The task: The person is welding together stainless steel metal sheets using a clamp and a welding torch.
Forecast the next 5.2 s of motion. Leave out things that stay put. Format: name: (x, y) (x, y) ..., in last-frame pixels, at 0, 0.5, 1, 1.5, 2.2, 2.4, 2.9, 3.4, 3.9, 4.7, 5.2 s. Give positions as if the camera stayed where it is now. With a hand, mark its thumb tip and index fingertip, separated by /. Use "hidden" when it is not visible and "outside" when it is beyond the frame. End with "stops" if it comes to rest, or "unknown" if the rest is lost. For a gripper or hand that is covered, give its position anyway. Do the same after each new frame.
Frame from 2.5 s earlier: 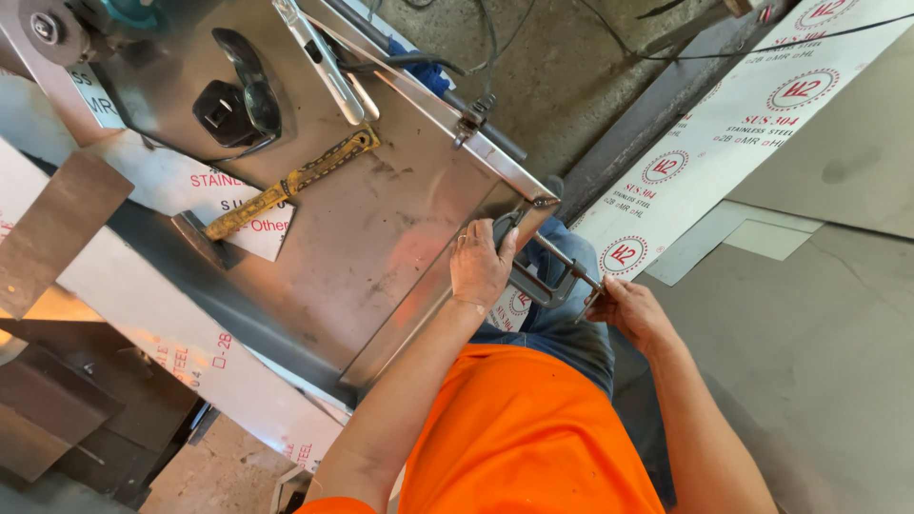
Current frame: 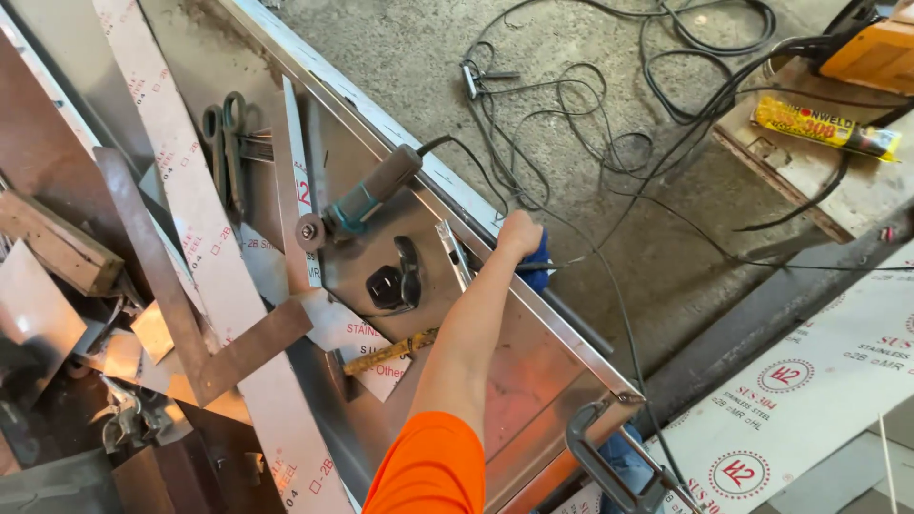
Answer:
blue cloth rag: (534, 261) (522, 177) (503, 395) (498, 408) stops
left hand: (530, 229)/(527, 229) (528, 204)/(524, 213) (534, 434)/(522, 418) outside outside outside outside outside outside outside (587, 506)/outside

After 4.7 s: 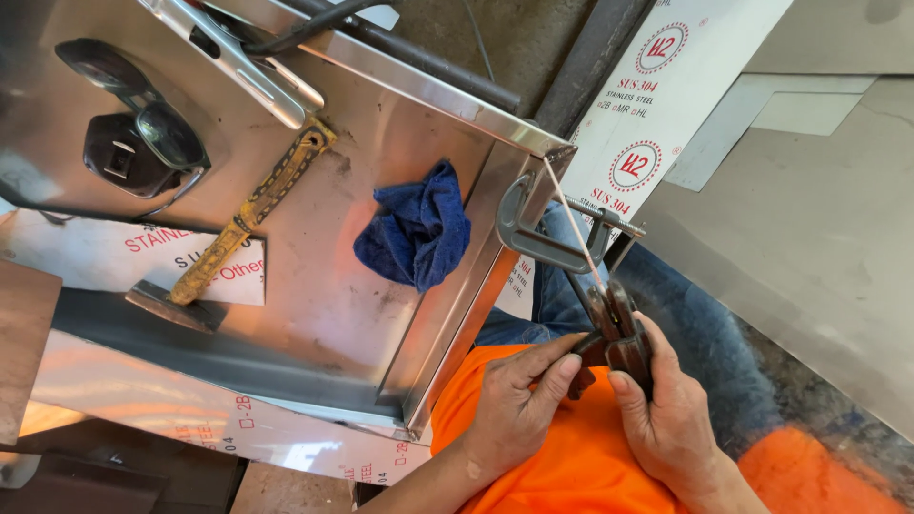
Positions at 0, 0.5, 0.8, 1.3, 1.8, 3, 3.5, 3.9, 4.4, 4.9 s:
welding electrode holder with rod: (621, 338) (610, 365) (623, 359) (624, 336) (626, 332) (635, 329) (631, 326) (632, 324) (632, 327) (627, 332)
left hand: (572, 360)/(584, 336) (568, 298)/(602, 308) (587, 296)/(612, 318) (601, 346)/(608, 320) (610, 342)/(613, 319) (619, 345)/(619, 323) (616, 341)/(618, 324) (617, 341)/(620, 324) (618, 344)/(619, 326) (615, 348)/(617, 333)
right hand: (617, 373)/(641, 316) (611, 400)/(630, 335) (618, 394)/(642, 332) (618, 373)/(645, 313) (619, 366)/(646, 309) (628, 367)/(654, 311) (627, 364)/(650, 307) (627, 363)/(651, 305) (628, 367)/(653, 310) (625, 371)/(650, 313)

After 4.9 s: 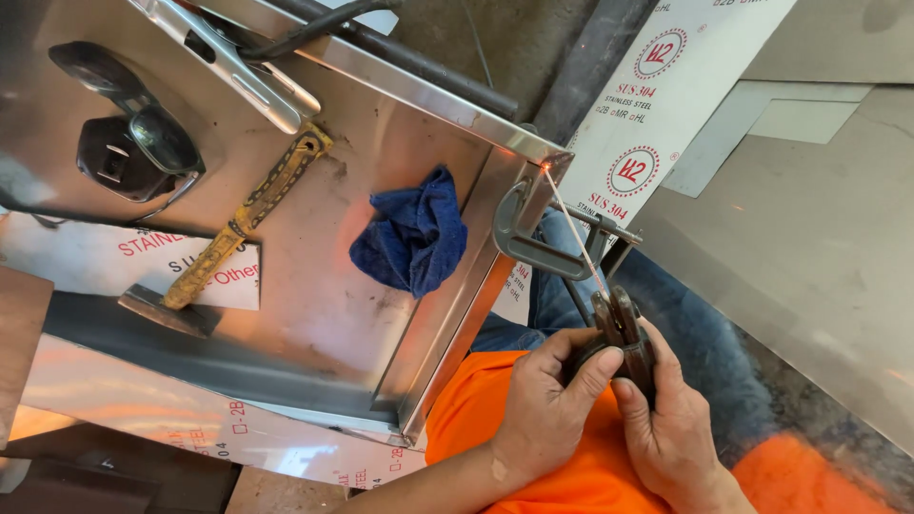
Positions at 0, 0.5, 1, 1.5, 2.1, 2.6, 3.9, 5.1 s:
blue cloth rag: (410, 236) (410, 236) (410, 236) (410, 236) (410, 236) (410, 236) (532, 146) (539, 146)
welding electrode holder with rod: (624, 340) (622, 337) (626, 340) (624, 337) (621, 335) (625, 339) (669, 350) (670, 346)
left hand: (611, 357)/(614, 341) (609, 353)/(611, 336) (612, 359)/(614, 342) (610, 352)/(614, 338) (609, 350)/(612, 335) (609, 355)/(611, 339) (544, 178)/(552, 149) (558, 184)/(543, 145)
right hand: (621, 379)/(647, 321) (617, 374)/(642, 317) (623, 380)/(651, 322) (619, 375)/(645, 317) (617, 372)/(642, 313) (621, 377)/(646, 321) (659, 381)/(683, 326) (657, 380)/(680, 325)

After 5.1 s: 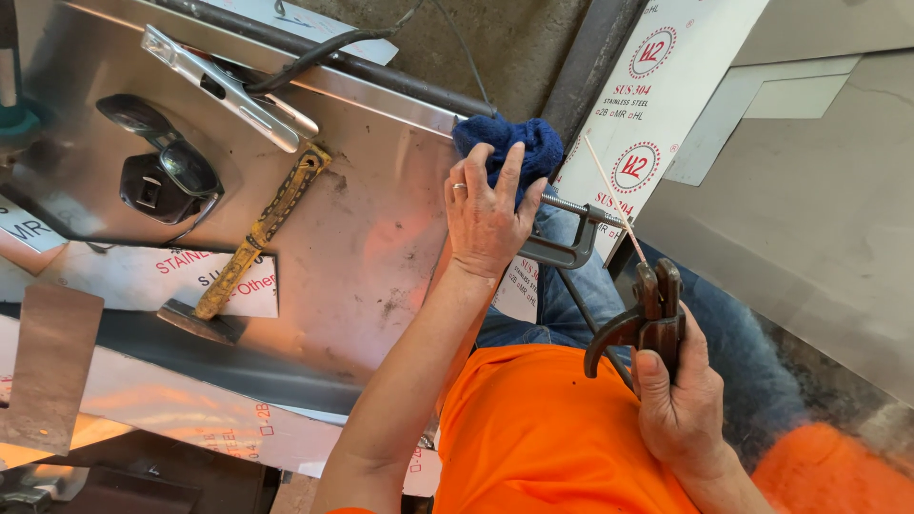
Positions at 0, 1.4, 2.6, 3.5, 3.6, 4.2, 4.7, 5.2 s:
blue cloth rag: (510, 146) (458, 128) (440, 137) (444, 137) (444, 137) (442, 135) (486, 136) (483, 139)
welding electrode holder with rod: (657, 321) (620, 323) (599, 309) (604, 310) (604, 310) (616, 311) (643, 310) (657, 316)
left hand: (540, 181)/(520, 146) (483, 164)/(479, 145) (473, 191)/(467, 169) (476, 188)/(468, 170) (476, 188)/(468, 170) (478, 185)/(468, 166) (519, 186)/(533, 167) (526, 173)/(533, 156)
right hand: (645, 355)/(666, 301) (621, 350)/(643, 294) (597, 339)/(617, 284) (600, 341)/(623, 285) (599, 342)/(621, 286) (607, 343)/(632, 287) (636, 339)/(657, 289) (641, 352)/(656, 299)

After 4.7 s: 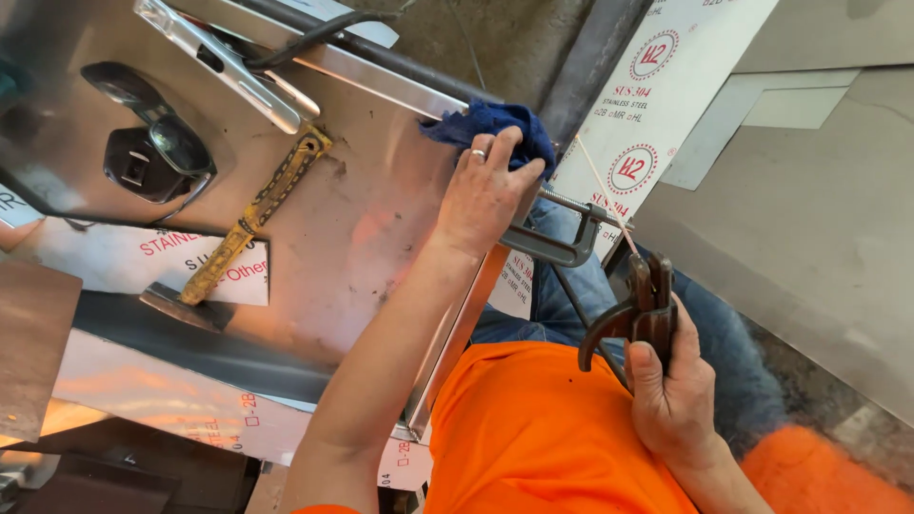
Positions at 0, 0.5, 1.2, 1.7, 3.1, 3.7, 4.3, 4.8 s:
blue cloth rag: (496, 130) (498, 127) (494, 138) (487, 125) (348, 282) (324, 306) (334, 317) (334, 317)
welding electrode holder with rod: (648, 314) (669, 318) (668, 328) (695, 323) (350, 194) (318, 165) (338, 158) (338, 158)
left hand: (525, 183)/(541, 164) (533, 170)/(541, 153) (535, 175)/(536, 173) (527, 145)/(530, 144) (349, 296)/(344, 290) (345, 323)/(317, 317) (461, 282)/(451, 280) (511, 183)/(503, 195)
right hand: (639, 344)/(662, 293) (647, 357)/(662, 304) (645, 372)/(664, 313) (666, 361)/(680, 315) (397, 194)/(330, 197) (355, 181)/(321, 148) (623, 148)/(630, 150) (622, 207)/(614, 250)

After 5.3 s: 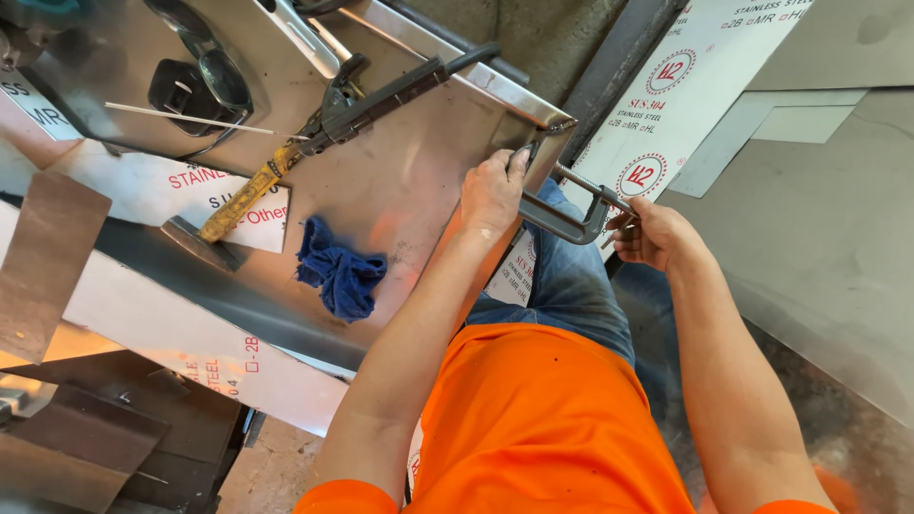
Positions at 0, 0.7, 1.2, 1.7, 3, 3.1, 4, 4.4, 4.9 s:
gray metal C-clamp: (566, 220) (544, 247) (540, 251) (540, 248) (543, 259) (540, 258) (515, 241) stops
welding electrode holder with rod: (364, 109) (364, 109) (364, 109) (364, 109) (364, 109) (354, 106) (659, 274) (573, 332) (553, 320)
left hand: (526, 150)/(519, 161) (506, 187)/(504, 190) (503, 193)/(500, 195) (512, 192)/(499, 197) (521, 213)/(513, 192) (534, 213)/(518, 161) (543, 290)/(545, 256) (518, 326)/(541, 335) (499, 310)/(521, 323)
right hand: (627, 200)/(612, 226) (635, 221)/(621, 223) (613, 219)/(616, 214) (608, 232)/(599, 233) (452, 147)/(449, 117) (392, 134)/(373, 94) (649, 314)/(672, 245) (579, 372)/(597, 313) (560, 356)/(581, 304)

